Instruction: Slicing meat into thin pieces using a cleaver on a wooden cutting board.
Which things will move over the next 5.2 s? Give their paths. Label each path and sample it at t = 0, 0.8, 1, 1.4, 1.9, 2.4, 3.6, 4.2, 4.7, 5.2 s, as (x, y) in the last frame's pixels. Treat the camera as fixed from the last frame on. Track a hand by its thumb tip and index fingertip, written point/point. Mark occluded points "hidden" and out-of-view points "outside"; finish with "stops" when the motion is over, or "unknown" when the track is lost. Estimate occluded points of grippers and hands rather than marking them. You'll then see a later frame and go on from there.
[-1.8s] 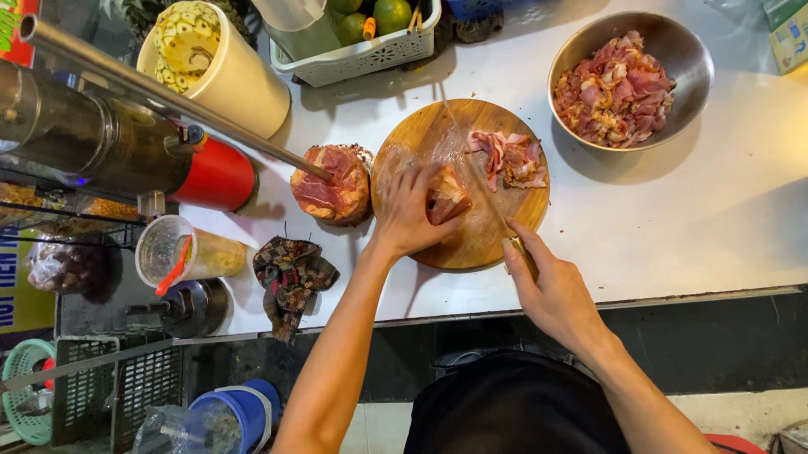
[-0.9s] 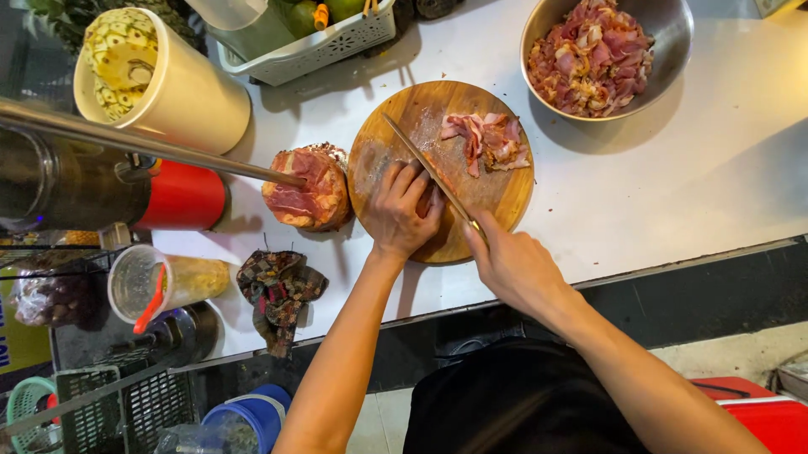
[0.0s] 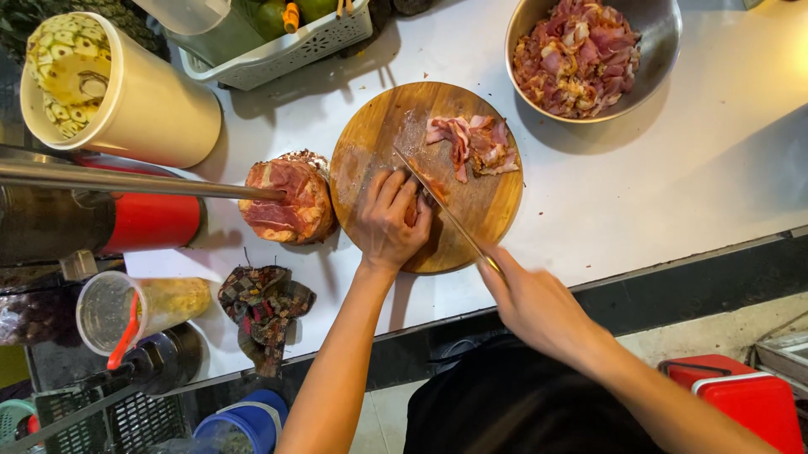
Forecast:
cleaver with brass handle: (446, 211) (436, 198) (453, 215) (434, 201) (427, 197) (449, 222) (443, 215) (443, 216) (440, 200) (435, 209)
left hand: (418, 199)/(415, 176) (417, 198)/(416, 178) (417, 200)/(415, 180) (420, 199)/(408, 176) (422, 200)/(411, 180) (421, 200)/(410, 185) (414, 201)/(411, 181) (412, 201)/(409, 182) (412, 183)/(400, 176) (414, 188)/(400, 177)
right hand: (479, 262)/(479, 240) (473, 253)/(474, 232) (491, 274)/(489, 248) (475, 266)/(476, 240) (465, 257)/(467, 231) (485, 284)/(482, 255) (480, 273)/(479, 250) (480, 273)/(482, 254) (479, 264)/(481, 236) (470, 269)/(471, 240)

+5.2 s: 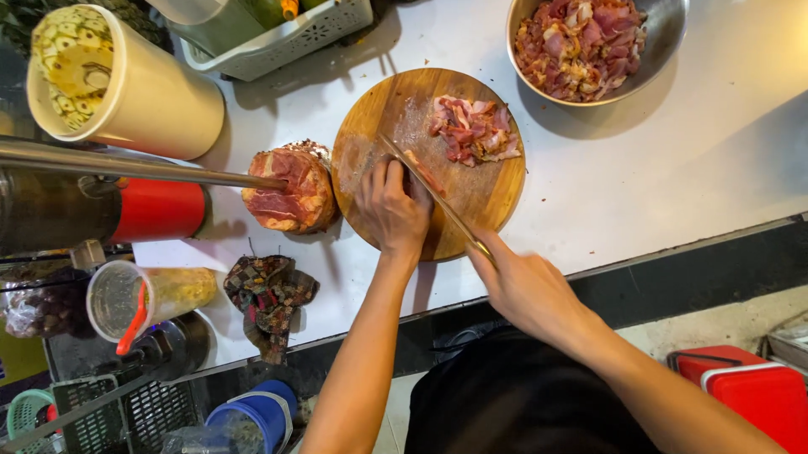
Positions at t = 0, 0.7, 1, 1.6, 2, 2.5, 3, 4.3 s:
cleaver with brass handle: (436, 197) (446, 210) (413, 175) (438, 200) (445, 204) (455, 211) (426, 196) (422, 185)
right hand: (471, 256)/(472, 227) (482, 270)/(481, 242) (455, 236)/(459, 218) (471, 255)/(473, 233) (476, 259)/(476, 237) (497, 269)/(493, 247) (467, 257)/(469, 233) (460, 241)/(464, 217)

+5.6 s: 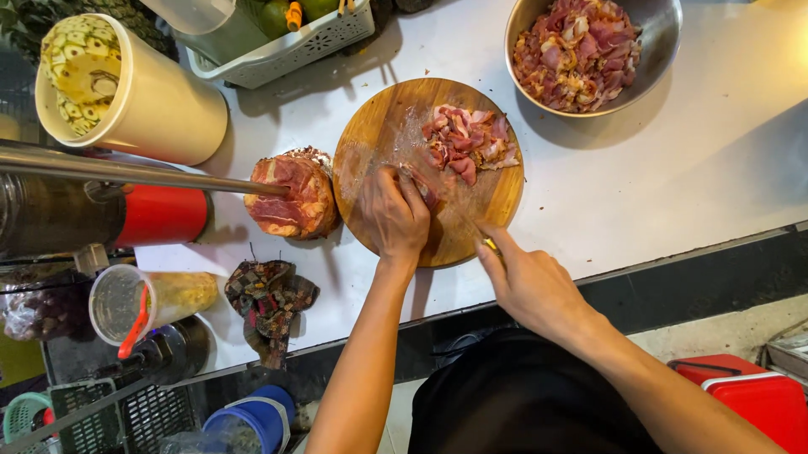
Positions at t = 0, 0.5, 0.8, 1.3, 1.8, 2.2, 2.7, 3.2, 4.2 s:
cleaver with brass handle: (452, 204) (428, 192) (442, 214) (443, 216) (415, 188) (421, 194) (413, 181) (448, 221) (403, 182)
right hand: (483, 252)/(485, 229) (471, 254)/(473, 228) (481, 275)/(479, 244) (477, 273)/(475, 244) (454, 247)/(459, 231) (458, 249)/(459, 228) (453, 239)/(458, 223) (484, 274)/(478, 249) (443, 242)/(446, 217)

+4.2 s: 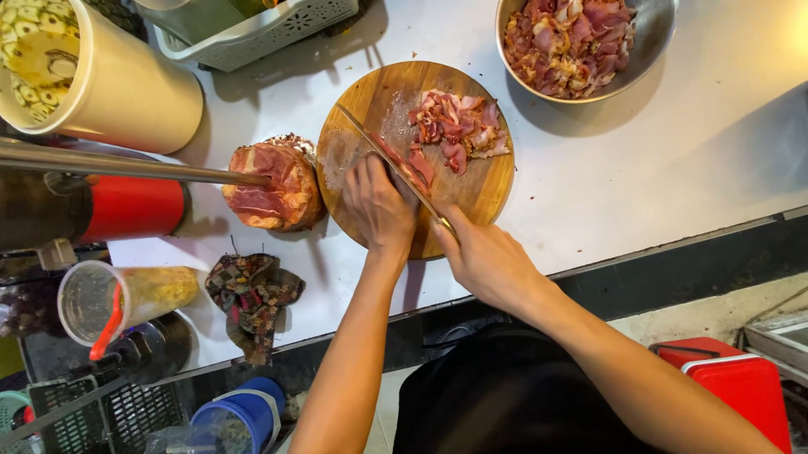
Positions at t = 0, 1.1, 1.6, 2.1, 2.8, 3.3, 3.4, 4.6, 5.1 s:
cleaver with brass handle: (396, 169) (432, 206) (410, 177) (408, 169) (423, 184) (406, 178) (402, 178) (388, 161) (387, 163)
left hand: (414, 164)/(387, 166) (409, 163)/(391, 164) (402, 167)/(392, 161) (398, 168)/(388, 162) (391, 165)/(383, 164) (407, 167)/(384, 160) (410, 170)/(384, 164) (407, 174)/(391, 172) (403, 165)/(390, 166)
right hand: (438, 232)/(441, 205) (470, 271)/(467, 241) (452, 239)/(455, 225) (449, 231)/(453, 214) (466, 251)/(469, 223) (455, 242)/(455, 217) (447, 240)/(449, 218) (433, 225)/(442, 212) (428, 220)/(437, 206)

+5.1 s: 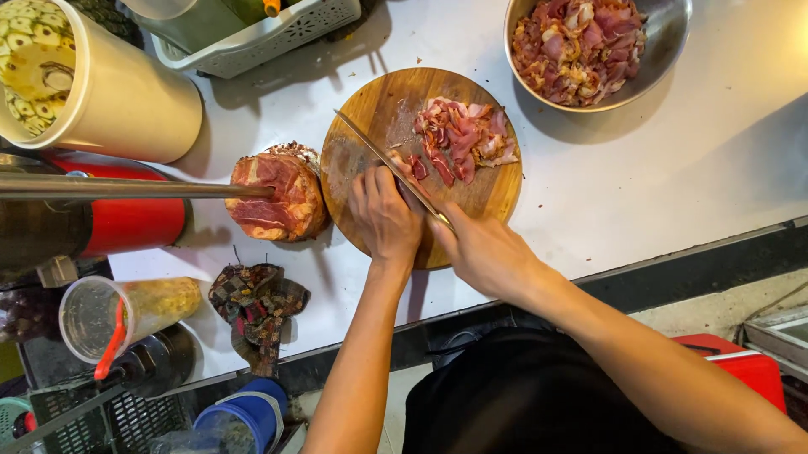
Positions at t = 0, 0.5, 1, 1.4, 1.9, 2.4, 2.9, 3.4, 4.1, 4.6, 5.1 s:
cleaver with brass handle: (394, 169) (430, 203) (452, 216) (477, 168) (464, 193) (464, 188) (467, 195) (436, 177) (454, 200) (425, 171) (427, 173)
chunk of raw meat: (393, 193) (398, 192) (402, 193) (406, 201) (419, 191) (412, 183) (421, 184) (411, 179) stops
left hand: (410, 171)/(396, 171) (409, 177)/(396, 173) (404, 178)/(395, 175) (378, 170)/(361, 155) (426, 202)/(385, 185) (406, 175)/(393, 144) (418, 165)/(407, 169) (417, 162)/(401, 166) (417, 163)/(403, 168) stops
right hand: (437, 228)/(445, 213) (468, 261)/(472, 242) (496, 278)/(492, 251) (512, 244)/(510, 219) (503, 258)/(496, 236) (505, 257)/(501, 230) (498, 241)/(493, 202) (493, 246)/(492, 216) (501, 259)/(499, 230) (474, 227)/(475, 204) (479, 235)/(480, 214)

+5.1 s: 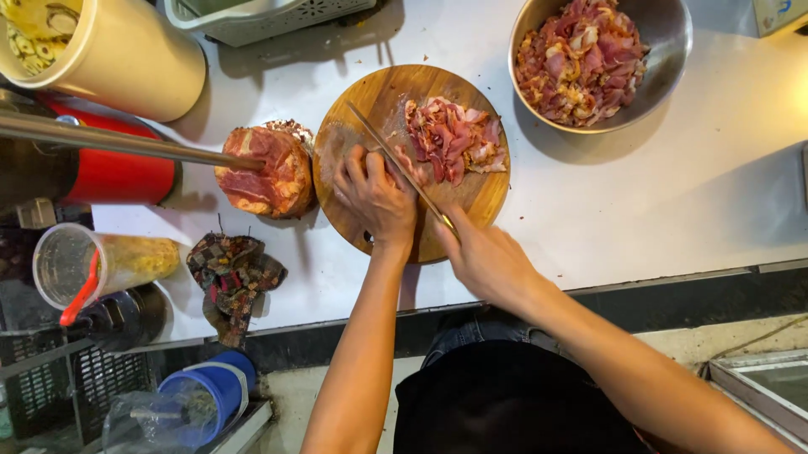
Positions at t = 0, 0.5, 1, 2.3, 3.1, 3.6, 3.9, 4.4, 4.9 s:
cleaver with brass handle: (401, 168) (437, 211) (446, 216) (400, 174) (393, 162) (430, 207) (416, 187) (466, 216) (438, 216)
left hand: (397, 158)/(382, 163) (389, 161)/(384, 161) (388, 161)/(379, 162) (393, 156)/(376, 163) (389, 162)/(381, 169) (386, 165)/(382, 167) stops
right hand: (445, 235)/(450, 214) (478, 274)/(477, 248) (475, 271)/(474, 245) (446, 242)/(449, 216) (437, 231)/(441, 212) (464, 267)/(467, 242) (456, 253)/(460, 228) (494, 276)/(496, 249) (482, 274)/(482, 249)

